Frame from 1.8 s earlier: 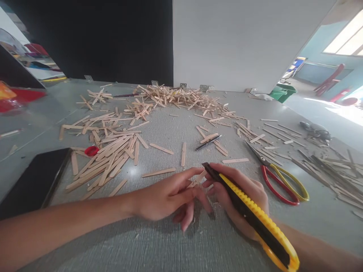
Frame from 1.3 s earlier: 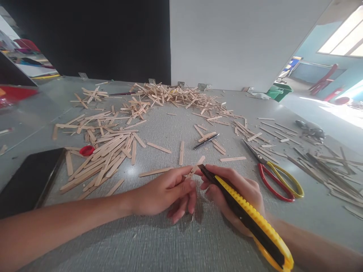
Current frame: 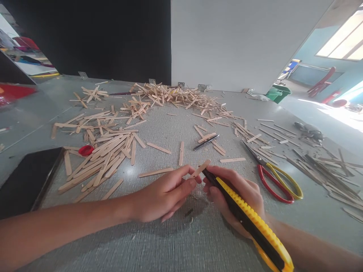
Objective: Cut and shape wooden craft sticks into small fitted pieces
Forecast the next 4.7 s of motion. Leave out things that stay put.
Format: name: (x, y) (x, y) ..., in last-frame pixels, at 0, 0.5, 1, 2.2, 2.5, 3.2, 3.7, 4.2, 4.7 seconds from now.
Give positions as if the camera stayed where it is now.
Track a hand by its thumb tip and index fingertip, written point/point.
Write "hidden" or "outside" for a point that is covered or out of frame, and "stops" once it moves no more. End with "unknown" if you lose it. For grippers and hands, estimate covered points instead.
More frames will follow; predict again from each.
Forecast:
yellow and black utility knife: (250, 219) (249, 219) (254, 207) (247, 230) (245, 230) (257, 211) (250, 220) (253, 217) (250, 217)
wooden craft stick: (199, 171) (201, 183) (203, 177) (198, 171) (198, 172) (198, 171) (198, 166) (198, 166) (204, 173)
left hand: (201, 179)/(197, 187) (199, 189)/(181, 204) (199, 177)/(194, 199) (192, 180)/(191, 199) (193, 180)/(189, 198) (193, 179)/(189, 196) (193, 174)/(193, 190) (192, 176)/(189, 194) (193, 178)/(196, 190)
right hand: (211, 188)/(208, 173) (211, 186)/(208, 181) (213, 174)/(215, 166) (209, 194)/(211, 190) (208, 191)/(210, 192) (209, 176)/(213, 183) (206, 186)/(210, 180) (207, 183)/(210, 182) (213, 185)/(213, 163)

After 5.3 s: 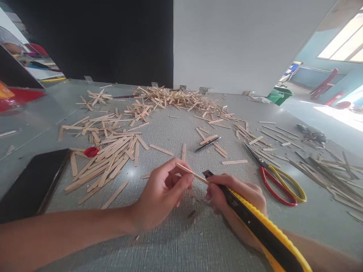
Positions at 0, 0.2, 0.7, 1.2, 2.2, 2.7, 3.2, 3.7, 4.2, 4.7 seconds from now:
yellow and black utility knife: (257, 224) (253, 222) (235, 230) (263, 227) (254, 227) (257, 228) (258, 232) (246, 235) (238, 235) (248, 185)
left hand: (195, 174)/(192, 179) (195, 170)/(196, 179) (194, 170)/(198, 177) (200, 179)/(199, 179) (201, 183)/(200, 185) (203, 187)/(202, 193) (205, 188)/(202, 194) (206, 185)/(200, 191) (204, 181)/(202, 183) (201, 180)/(203, 183)
right hand: (211, 183)/(207, 186) (212, 184)/(207, 183) (208, 196)/(197, 185) (211, 186)/(212, 182) (207, 191)/(208, 187) (206, 191)/(210, 194) (205, 193)/(209, 198) (206, 202)/(201, 202) (205, 203)/(197, 198) (213, 175)/(210, 178)

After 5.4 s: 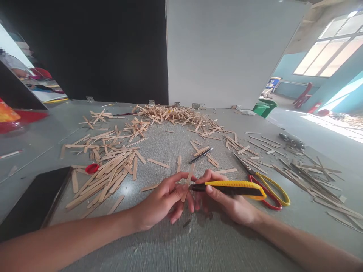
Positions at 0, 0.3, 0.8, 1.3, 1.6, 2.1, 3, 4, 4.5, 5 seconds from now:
yellow and black utility knife: (230, 189) (240, 185) (238, 197) (235, 199) (233, 199) (228, 230) (218, 238) (229, 208) stops
wooden craft stick: (188, 183) (190, 180) (197, 191) (197, 193) (197, 193) (196, 198) (189, 200) (192, 187) (194, 189) (194, 191)
left hand: (193, 184)/(193, 183) (192, 183)/(191, 185) (192, 190)/(197, 192) (190, 192)/(196, 198) (190, 193)/(194, 199) (191, 193)/(190, 201) (184, 195)/(185, 203) (183, 189)/(191, 185) (184, 189)/(189, 194) (184, 188)/(186, 196)
right hand: (205, 188)/(201, 189) (214, 167)/(203, 168) (203, 178)/(206, 178) (202, 179)/(202, 180) (201, 178)/(202, 180) (200, 206)/(203, 203) (194, 215)/(194, 219) (199, 184)/(204, 185) stops

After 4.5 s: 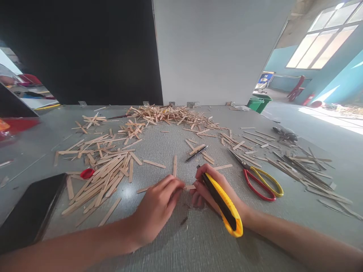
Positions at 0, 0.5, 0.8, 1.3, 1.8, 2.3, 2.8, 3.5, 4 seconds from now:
yellow and black utility knife: (222, 202) (221, 203) (220, 207) (216, 210) (221, 205) (212, 205) (206, 215) (206, 217) (190, 220)
wooden craft stick: (189, 187) (189, 189) (188, 191) (187, 191) (189, 185) (175, 171) (177, 174) (176, 173) (187, 174)
left hand: (179, 188)/(185, 193) (180, 188)/(182, 195) (176, 190)/(183, 200) (177, 189)/(181, 199) (184, 182)/(187, 195) (180, 183)/(182, 179) (179, 186)/(181, 184) (176, 185)/(176, 183) (181, 184)/(177, 195)
right hand: (193, 182)/(198, 182) (192, 183)/(198, 184) (191, 188)/(196, 187) (191, 185)/(196, 189) (200, 179)/(202, 183) (201, 188)/(200, 178) (197, 197)/(187, 187) (203, 205)/(186, 190) (226, 179)/(218, 174)

